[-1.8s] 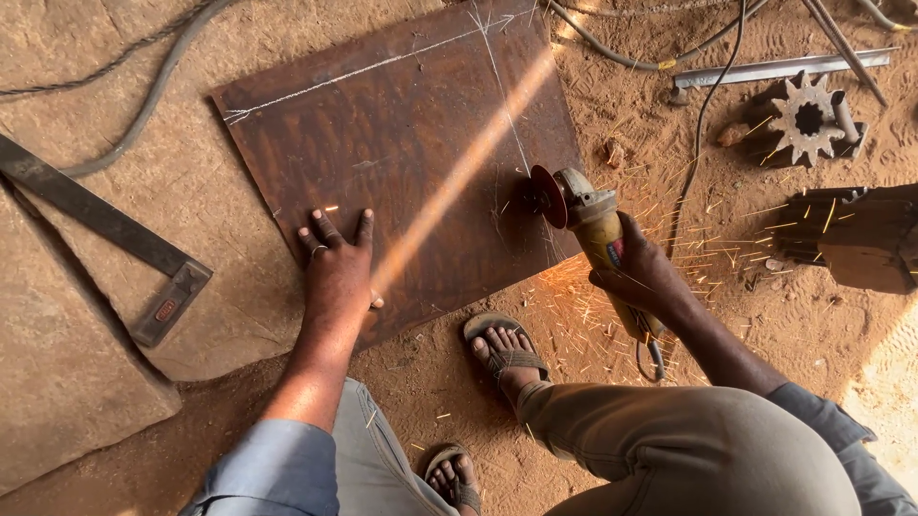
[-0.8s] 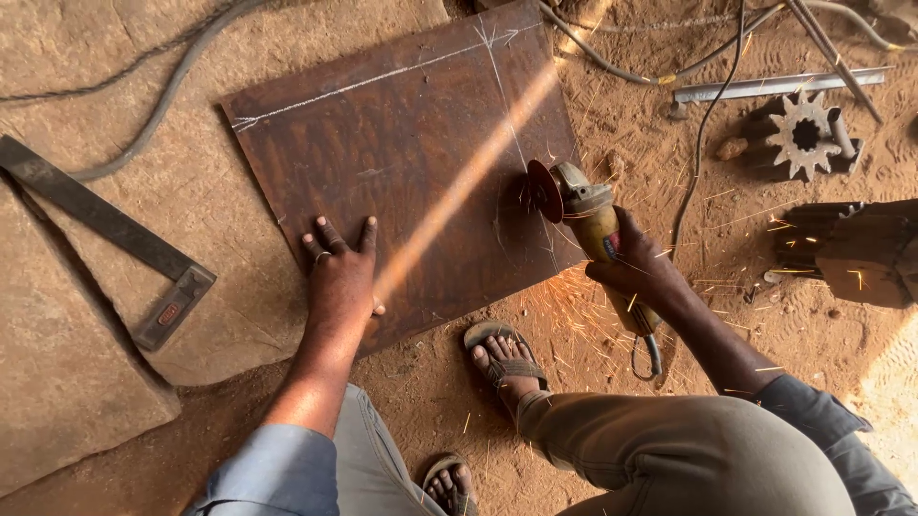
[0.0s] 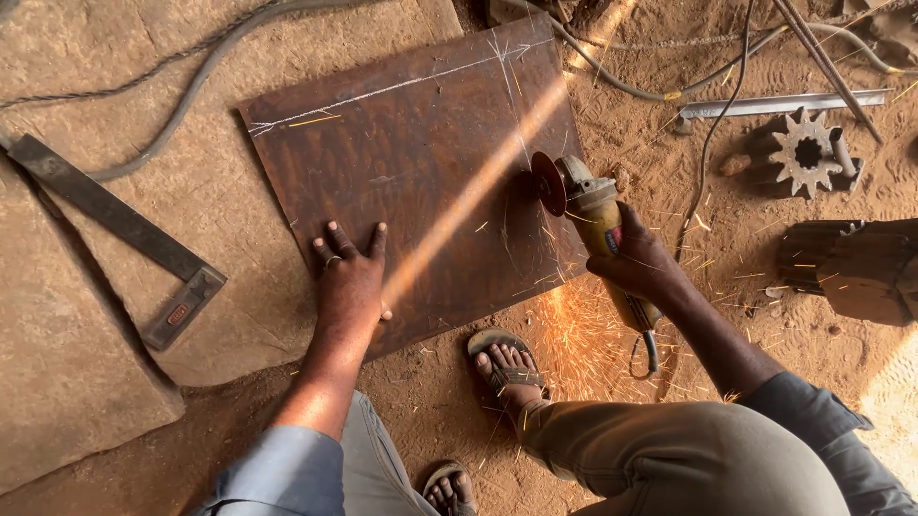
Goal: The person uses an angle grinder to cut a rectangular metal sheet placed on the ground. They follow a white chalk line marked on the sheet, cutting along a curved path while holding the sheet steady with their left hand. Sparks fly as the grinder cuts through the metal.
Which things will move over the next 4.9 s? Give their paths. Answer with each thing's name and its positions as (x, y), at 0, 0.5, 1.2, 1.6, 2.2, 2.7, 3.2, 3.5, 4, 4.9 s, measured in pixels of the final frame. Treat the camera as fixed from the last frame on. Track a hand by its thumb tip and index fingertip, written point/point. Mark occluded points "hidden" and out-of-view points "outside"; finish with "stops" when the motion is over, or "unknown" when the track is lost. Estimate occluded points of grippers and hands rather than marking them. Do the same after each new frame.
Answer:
yellow angle grinder: (598, 225) (597, 222) (594, 216) (590, 199) (591, 194) (590, 188) (587, 182) (587, 185) (584, 173) (582, 163)
right hand: (591, 262)/(617, 202) (591, 260)/(611, 199) (588, 253)/(615, 187) (583, 240)/(614, 173) (579, 233)/(608, 167) (585, 231)/(613, 167) (583, 223)/(607, 164) (580, 223)/(607, 164) (578, 213)/(605, 154) (575, 201)/(600, 142)

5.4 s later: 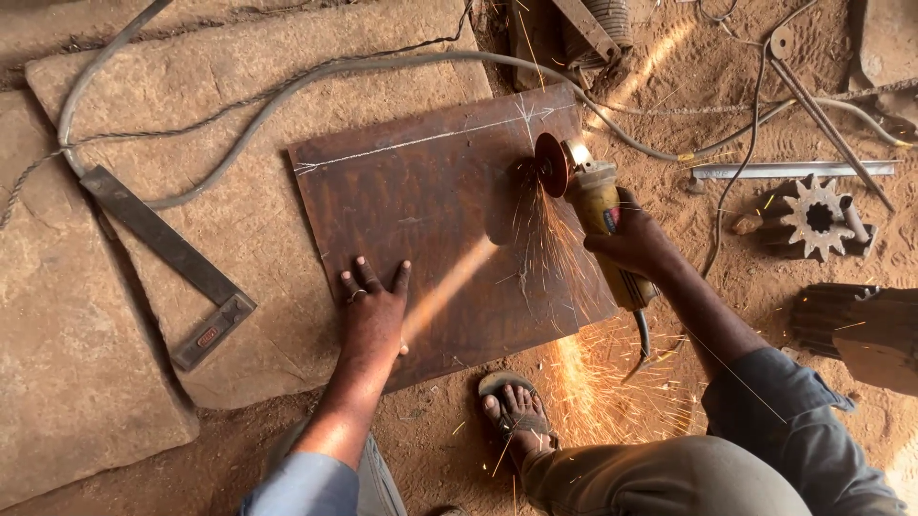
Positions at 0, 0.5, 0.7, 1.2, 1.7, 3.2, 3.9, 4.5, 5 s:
yellow angle grinder: (597, 208) (596, 204) (595, 205) (591, 185) (586, 188) (584, 179) (583, 171) stops
left hand: (405, 349)/(405, 256) (403, 352)/(402, 258) (406, 350)/(405, 258) (458, 324)/(463, 248) (391, 349)/(395, 264) (402, 348)/(403, 259) stops
right hand: (591, 247)/(615, 186) (588, 241)/(614, 189) (585, 240)/(610, 187) (564, 219)/(605, 156) (556, 219)/(578, 180) (570, 212)/(593, 163) (567, 205)/(592, 151) stops

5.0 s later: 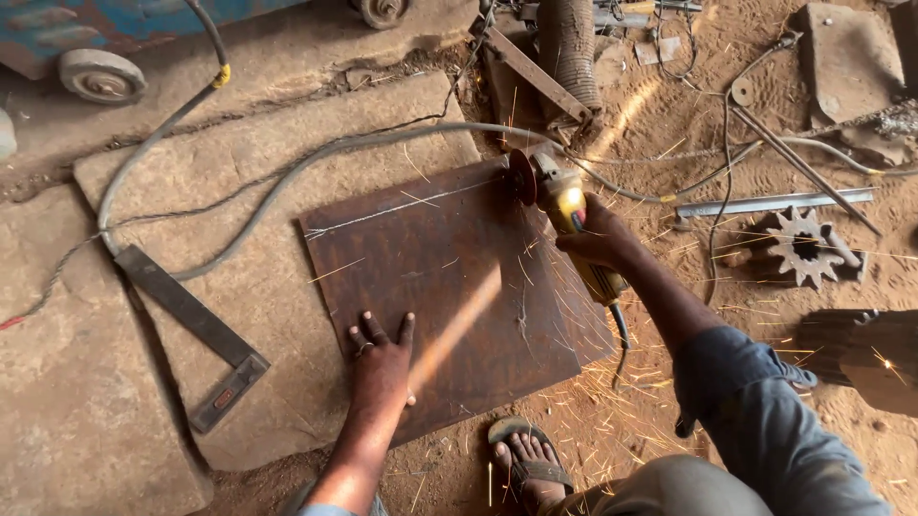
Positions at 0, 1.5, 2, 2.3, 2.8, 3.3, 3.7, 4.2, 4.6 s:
yellow angle grinder: (568, 215) (571, 197) (697, 279) (734, 337) (723, 327) (720, 345) (721, 347) (694, 366) (685, 376)
rusty brown metal sheet: (433, 287) (433, 287) (433, 287) (433, 287) (433, 297) (388, 275) (416, 294) (426, 262) (427, 264)
left hand: (411, 398)/(409, 309) (410, 398)/(407, 309) (417, 384)/(396, 326) (463, 423)/(473, 431) (403, 412)/(422, 399) (285, 383)/(295, 372) (283, 331)/(286, 325) (332, 233)/(310, 244) (339, 234)/(303, 243)
right hand: (558, 244)/(575, 201) (560, 223)/(571, 191) (682, 315)/(696, 269) (719, 357)/(736, 312) (706, 353)/(720, 314) (703, 369)/(721, 323) (705, 374)/(722, 329) (684, 399)/(702, 338) (677, 411)/(689, 346)

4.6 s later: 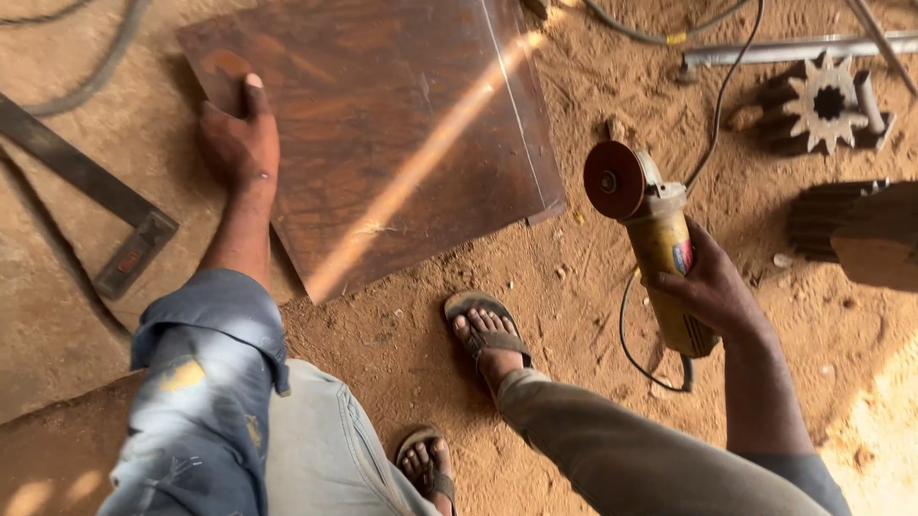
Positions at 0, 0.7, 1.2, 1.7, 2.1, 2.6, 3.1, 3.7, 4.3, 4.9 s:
yellow angle grinder: (660, 247) (630, 277) (628, 277) (628, 275) (626, 270) (621, 263) (619, 256) (618, 243) (614, 233) (611, 222)
left hand: (253, 68)/(212, 82) (420, 229)/(377, 113) (421, 230)/(381, 116) stops
right hand: (646, 282)/(671, 215) (622, 311)/(647, 244) (621, 312)/(644, 247) (622, 312)/(646, 246) (620, 306)/(642, 239) (616, 300)/(640, 230) (615, 293)/(637, 223) (613, 280)/(635, 212) (609, 272)/(631, 205) (606, 260)/(631, 196)

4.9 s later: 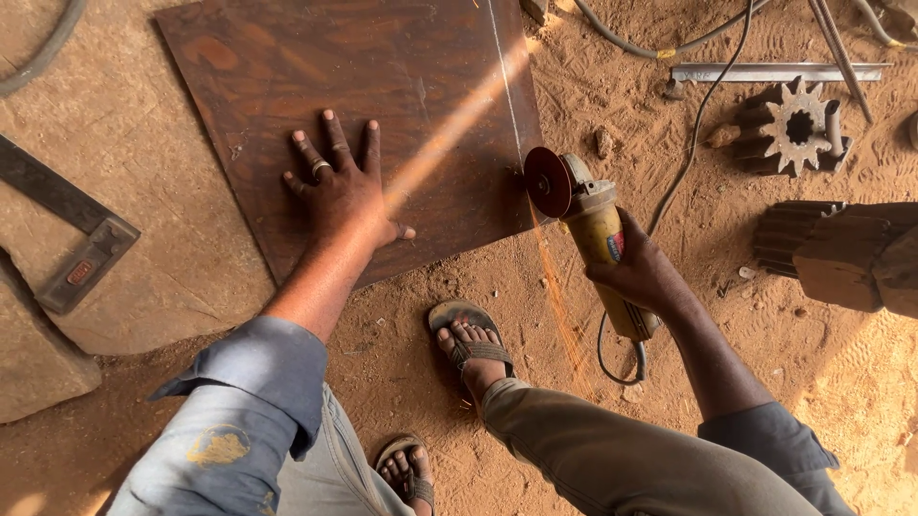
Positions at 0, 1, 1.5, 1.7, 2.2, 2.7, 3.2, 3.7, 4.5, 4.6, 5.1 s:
yellow angle grinder: (597, 235) (591, 218) (590, 210) (588, 203) (586, 191) (584, 182) (585, 171) (581, 156) (578, 138) (577, 138) (576, 126)
right hand: (590, 273)/(616, 209) (587, 256)/(613, 191) (584, 248)/(614, 182) (582, 242)/(611, 178) (580, 231)/(611, 166) (578, 221)/(603, 157) (576, 209)/(605, 146) (573, 195)/(600, 133) (572, 180)/(597, 112) (570, 178)/(597, 112) (567, 169)/(596, 102)

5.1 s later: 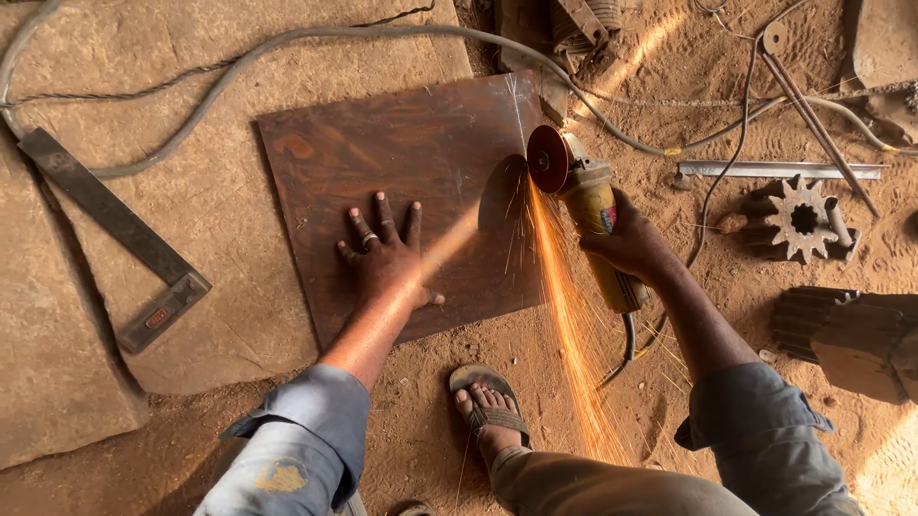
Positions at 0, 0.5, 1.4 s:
yellow angle grinder: (592, 211) (591, 201) (587, 185)
right hand: (584, 248)/(610, 191) (582, 238)/(605, 182) (578, 220)/(604, 167)

